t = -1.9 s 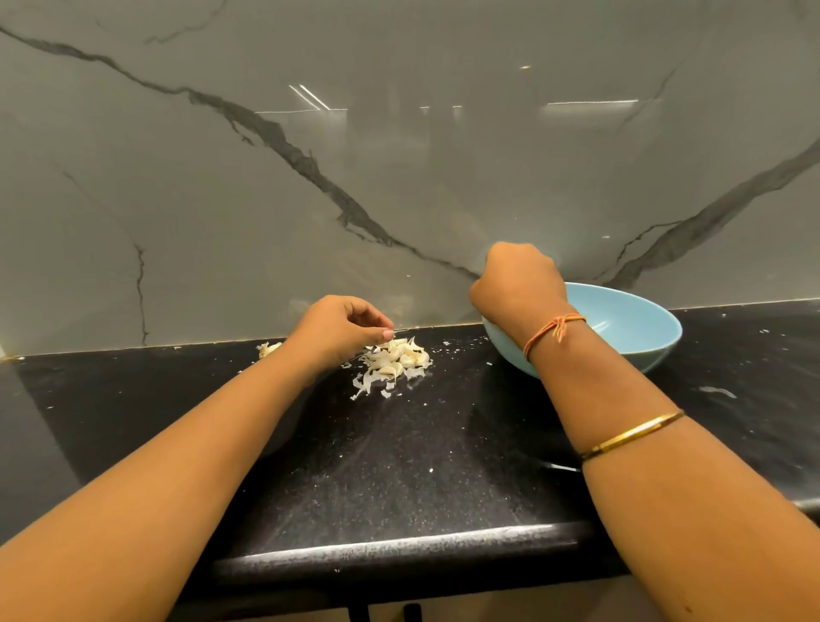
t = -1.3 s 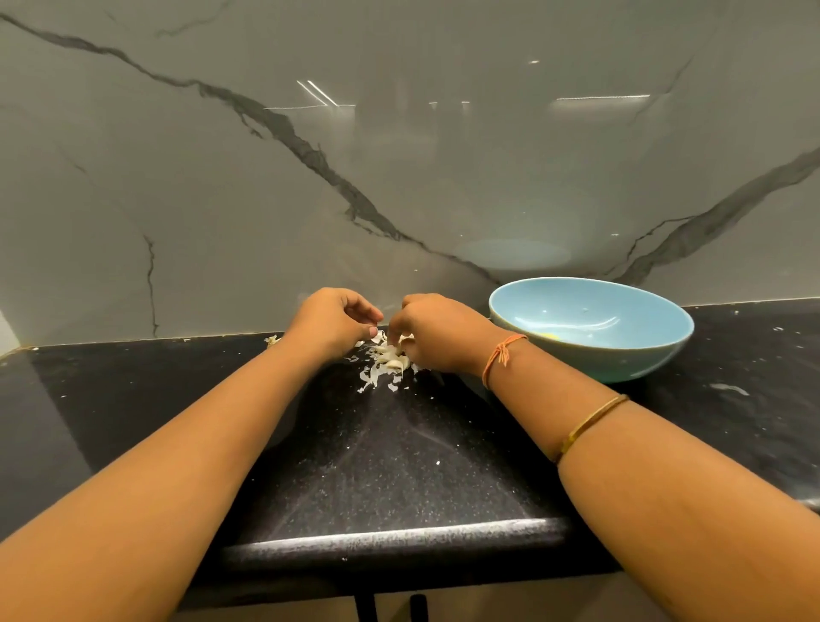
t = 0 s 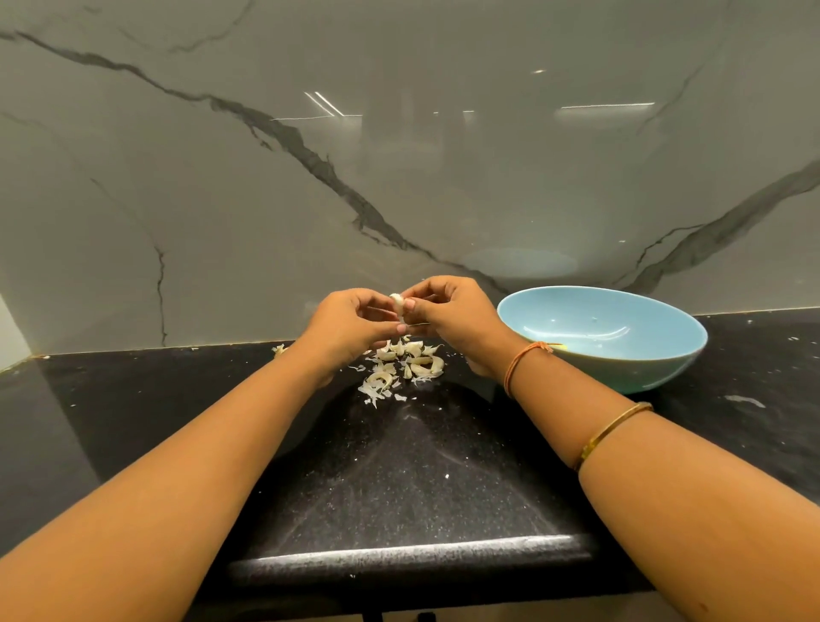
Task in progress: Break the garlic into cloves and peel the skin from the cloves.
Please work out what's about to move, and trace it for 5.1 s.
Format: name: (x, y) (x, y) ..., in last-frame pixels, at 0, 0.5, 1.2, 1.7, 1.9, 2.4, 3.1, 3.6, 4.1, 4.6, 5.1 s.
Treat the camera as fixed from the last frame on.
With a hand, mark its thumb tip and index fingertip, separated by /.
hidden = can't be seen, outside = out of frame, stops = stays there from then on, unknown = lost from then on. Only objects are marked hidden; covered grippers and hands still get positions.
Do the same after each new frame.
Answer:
left hand: (405, 331)/(404, 310) (394, 310)/(386, 284) (397, 295)/(398, 284) (395, 299)/(398, 288) (399, 304)/(402, 296) (401, 304)/(402, 299) (398, 307)/(402, 293) (395, 308)/(405, 311) (392, 309)/(405, 310) (397, 306)/(408, 304) (397, 312)/(407, 319)

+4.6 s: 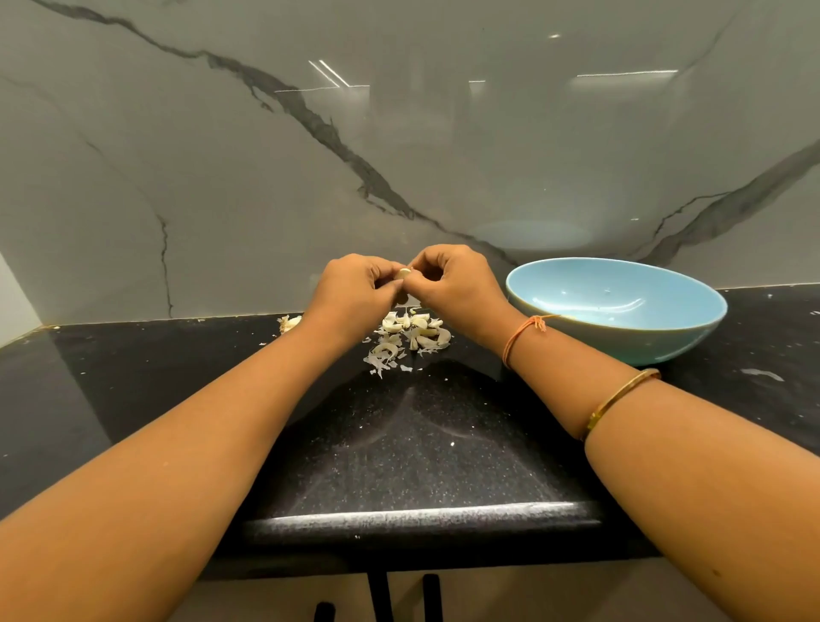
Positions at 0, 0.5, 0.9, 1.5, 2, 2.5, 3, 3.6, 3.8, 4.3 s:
left hand: (403, 277)/(414, 275) (403, 283)/(413, 290) (401, 280)/(416, 282) (390, 287)/(413, 292) (402, 272)/(410, 269) (402, 269)/(409, 264) (393, 264)/(398, 261) (404, 272)/(408, 263) (403, 268)/(406, 259) (402, 265)/(409, 258)

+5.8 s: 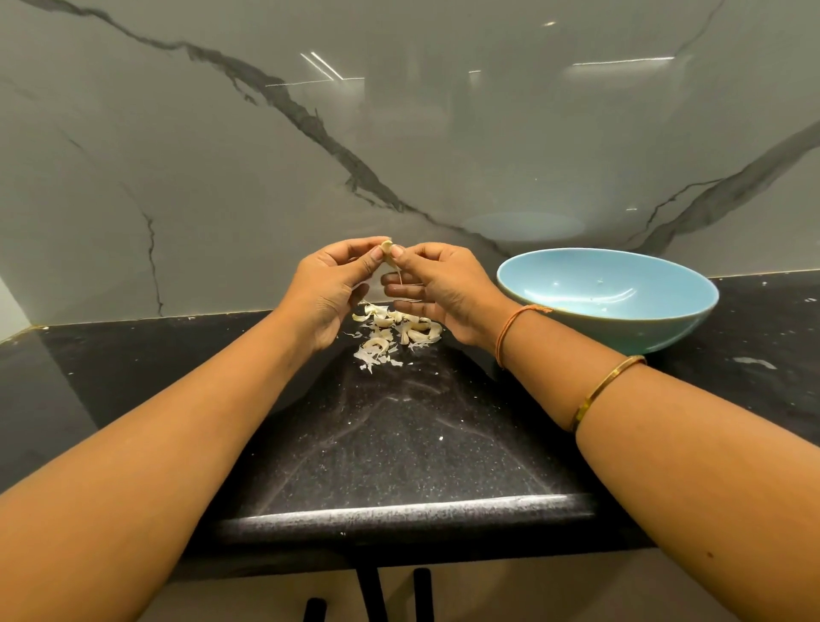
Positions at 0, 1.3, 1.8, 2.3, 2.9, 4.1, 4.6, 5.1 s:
garlic clove: hidden hidden hidden (401, 243) (399, 270) (385, 250) (382, 254) (381, 262)
left hand: (385, 251)/(391, 240) (352, 248)/(370, 239) (355, 248)/(371, 239) (381, 244)/(393, 242) (392, 264)/(400, 252) (378, 230)/(388, 246) (376, 232)/(382, 249) (377, 238)/(381, 255)
right hand: (390, 252)/(385, 267) (394, 243)/(395, 246) (386, 327)/(390, 329) (402, 231)/(398, 248) (399, 278)/(399, 279) (384, 240)/(386, 254) (382, 249)/(386, 257) (388, 255)/(384, 252)

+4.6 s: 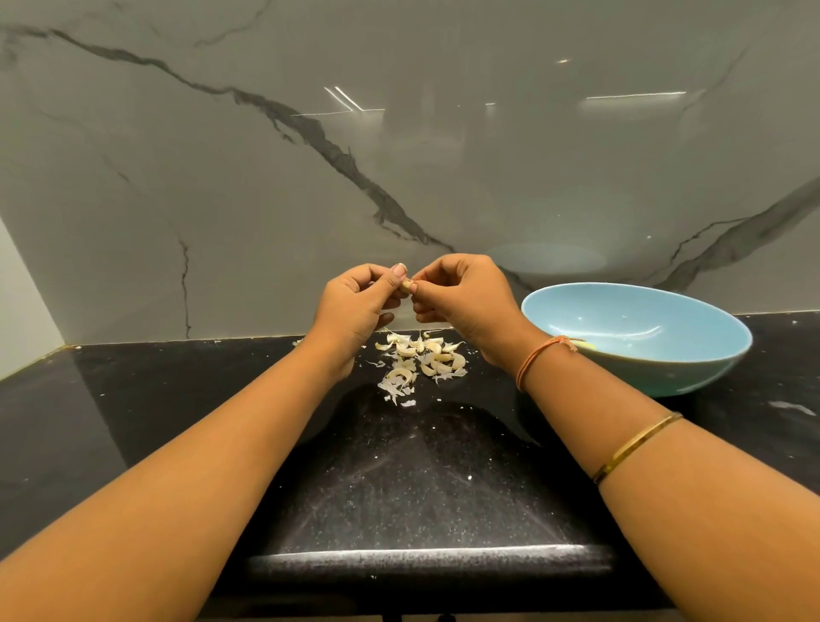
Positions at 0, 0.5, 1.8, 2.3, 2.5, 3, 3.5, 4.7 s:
garlic clove: (409, 286) (407, 294) (405, 300) (413, 298) (413, 295) (406, 297) (414, 301) (402, 305)
left hand: (403, 265)/(409, 281) (403, 270)/(408, 286) (374, 259)/(383, 286) (367, 278)/(380, 279) (396, 263)/(408, 295) (402, 276)/(407, 283) (409, 280)/(412, 287) (405, 281)/(405, 288)
right hand: (408, 281)/(412, 289) (414, 287)/(410, 284) (410, 311)/(407, 303) (425, 305)/(413, 293) (425, 300)/(421, 289) (414, 295)/(416, 297) (416, 287)/(418, 301) (408, 300)/(414, 308)

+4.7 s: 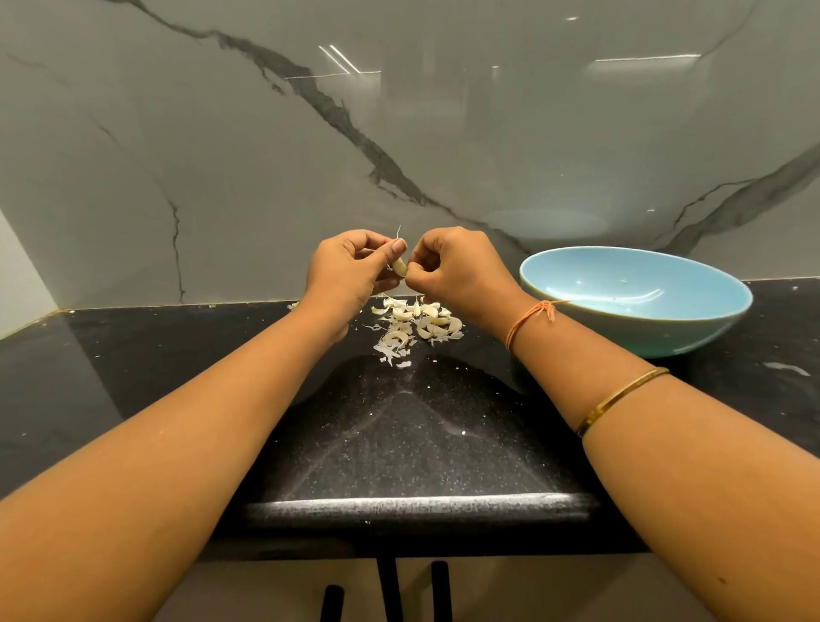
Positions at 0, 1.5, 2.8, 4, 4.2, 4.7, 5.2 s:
garlic clove: (398, 267) (398, 266) (391, 264) (406, 253) stops
right hand: (405, 262)/(410, 270) (414, 232)/(429, 265) (424, 280)/(406, 269) (414, 246)/(409, 254) (424, 241)/(416, 253) (414, 246)/(414, 255) (411, 243)/(414, 253)

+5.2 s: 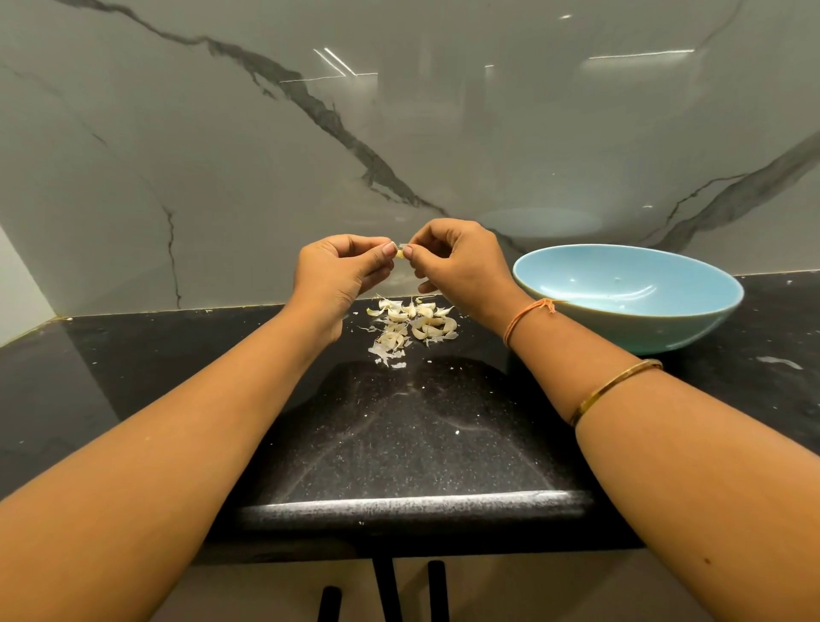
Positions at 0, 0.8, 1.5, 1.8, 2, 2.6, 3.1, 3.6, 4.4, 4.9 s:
left hand: (393, 248)/(392, 244) (397, 253)/(393, 233) (399, 255)/(392, 238) (398, 257)/(394, 240) (396, 254)/(382, 225) (390, 245)/(372, 227) (397, 253)/(376, 229) (405, 257)/(380, 229) (399, 244)/(399, 240) (389, 247)/(394, 238)
right hand: (405, 245)/(408, 255) (416, 272)/(429, 268) (409, 259)/(408, 267) (405, 256)/(409, 268) (409, 256)/(410, 267) (408, 254)/(419, 278) (401, 260)/(403, 259) (402, 258)/(406, 260) (405, 258)/(400, 265) (409, 253)/(404, 259)

